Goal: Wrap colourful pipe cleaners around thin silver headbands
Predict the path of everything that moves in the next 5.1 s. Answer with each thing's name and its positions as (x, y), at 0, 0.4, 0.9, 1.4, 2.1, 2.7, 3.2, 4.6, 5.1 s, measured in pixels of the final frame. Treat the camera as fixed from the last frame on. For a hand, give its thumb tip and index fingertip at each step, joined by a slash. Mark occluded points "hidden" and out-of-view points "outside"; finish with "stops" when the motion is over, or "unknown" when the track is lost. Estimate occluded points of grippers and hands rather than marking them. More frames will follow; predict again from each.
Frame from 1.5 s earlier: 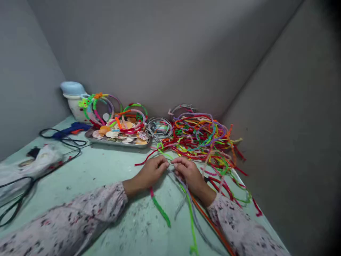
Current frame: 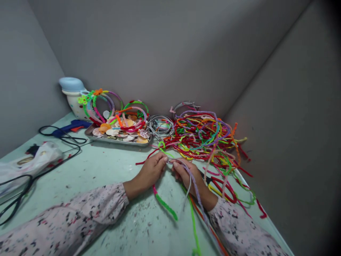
silver headband partly wrapped in green and pink: (169, 161) (170, 159) (171, 158) (169, 158) (172, 163) (172, 164) (172, 165) (172, 171) (173, 167)
lavender pipe cleaner: (199, 199) (187, 192) (197, 169) (197, 153) (199, 161) (199, 162) (199, 163) (199, 166) (198, 157)
left hand: (168, 158)/(168, 164) (169, 156)/(167, 164) (169, 157)/(168, 164) (168, 156)/(167, 164) (172, 161)/(170, 169) (173, 162)/(170, 171) (174, 162)/(170, 171) (174, 168)/(170, 176) (174, 165)/(169, 171)
right hand: (174, 163)/(170, 165) (181, 157)/(176, 158) (194, 149)/(181, 156) (201, 149)/(185, 156) (174, 166)/(172, 164) (176, 166)/(173, 166) (176, 167)/(174, 167) (175, 175)/(172, 172) (173, 168)/(175, 169)

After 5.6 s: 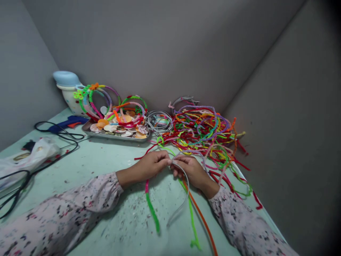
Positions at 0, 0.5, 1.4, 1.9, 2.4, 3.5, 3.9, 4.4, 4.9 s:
lavender pipe cleaner: (195, 153) (196, 166) (200, 176) (201, 161) (196, 149) (192, 148) (190, 153) (195, 156) (189, 167)
right hand: (173, 160)/(171, 166) (174, 164)/(171, 162) (173, 164)/(173, 163) (171, 163)/(170, 161) (173, 160)/(171, 159) (173, 161)/(169, 163) (172, 165)/(165, 161) stops

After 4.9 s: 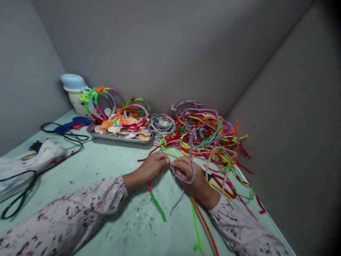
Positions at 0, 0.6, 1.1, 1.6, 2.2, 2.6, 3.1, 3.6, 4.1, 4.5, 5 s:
lavender pipe cleaner: (192, 171) (179, 188) (168, 210) (160, 212) (155, 206) (165, 200) (170, 200) (169, 198) (166, 194) (163, 191) (163, 183)
right hand: (177, 170)/(169, 165) (176, 169)/(170, 167) (177, 170)/(169, 168) (178, 168)/(174, 165) (179, 167)/(176, 166) (181, 159)/(177, 157) (175, 166)/(173, 162) (176, 166)/(173, 164) (177, 167)/(174, 165) stops

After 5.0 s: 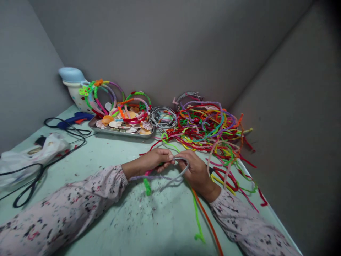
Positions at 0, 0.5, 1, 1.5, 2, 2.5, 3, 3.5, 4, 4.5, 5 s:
silver headband partly wrapped in green and pink: (174, 159) (173, 152) (174, 158) (173, 150) (170, 149) (172, 151) (174, 154) (174, 156) stops
lavender pipe cleaner: (164, 176) (171, 171) (197, 162) (193, 153) (192, 147) (198, 141) (195, 146) (200, 142) (200, 146) (198, 146) (197, 151)
left hand: (175, 158)/(173, 164) (172, 152)/(169, 158) (175, 156)/(174, 163) (171, 149)/(171, 154) (170, 148)/(170, 151) (172, 150)/(173, 152) (175, 154)/(174, 157) (175, 157)/(175, 157) (172, 158)/(174, 158) stops
right hand: (180, 162)/(174, 159) (181, 155)/(180, 149) (195, 144)/(188, 143) (201, 141)/(189, 141) (193, 150)/(187, 150) (197, 148)/(192, 143) (186, 151)/(178, 150) (178, 156)/(177, 153) (176, 157)/(175, 154) (176, 157)/(175, 154) (176, 160)/(175, 154)

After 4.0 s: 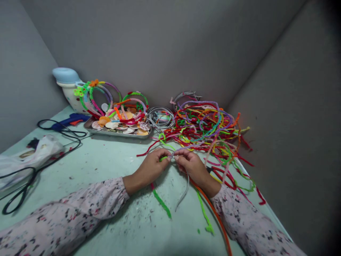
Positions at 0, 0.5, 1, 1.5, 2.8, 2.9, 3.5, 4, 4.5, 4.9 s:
lavender pipe cleaner: (198, 146) (197, 146) (195, 151) (194, 151) (191, 158) (191, 158) (194, 158) (193, 161) stops
right hand: (175, 157)/(174, 154) (175, 158)/(173, 154) (175, 161)/(173, 155) (174, 160)/(172, 156) (176, 161)/(171, 160) (176, 161)/(170, 161) (176, 161)/(172, 160) (177, 162)/(172, 163) (176, 163)/(174, 161) (175, 163)/(175, 161)

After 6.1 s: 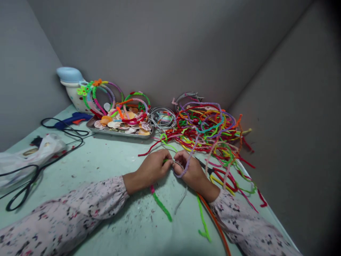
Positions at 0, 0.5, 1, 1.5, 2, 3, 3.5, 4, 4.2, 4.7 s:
lavender pipe cleaner: (190, 159) (194, 169) (193, 186) (174, 200) (171, 200) (167, 193) (167, 193) (166, 187) (169, 187) (172, 191)
right hand: (174, 165)/(174, 161) (181, 155)/(177, 154) (173, 162)/(174, 157) (175, 161)/(174, 156) (175, 161)/(173, 157) (176, 164)/(172, 163) (175, 163)/(170, 162) (176, 166)/(170, 163) (176, 163)/(170, 160) (178, 160)/(175, 154)

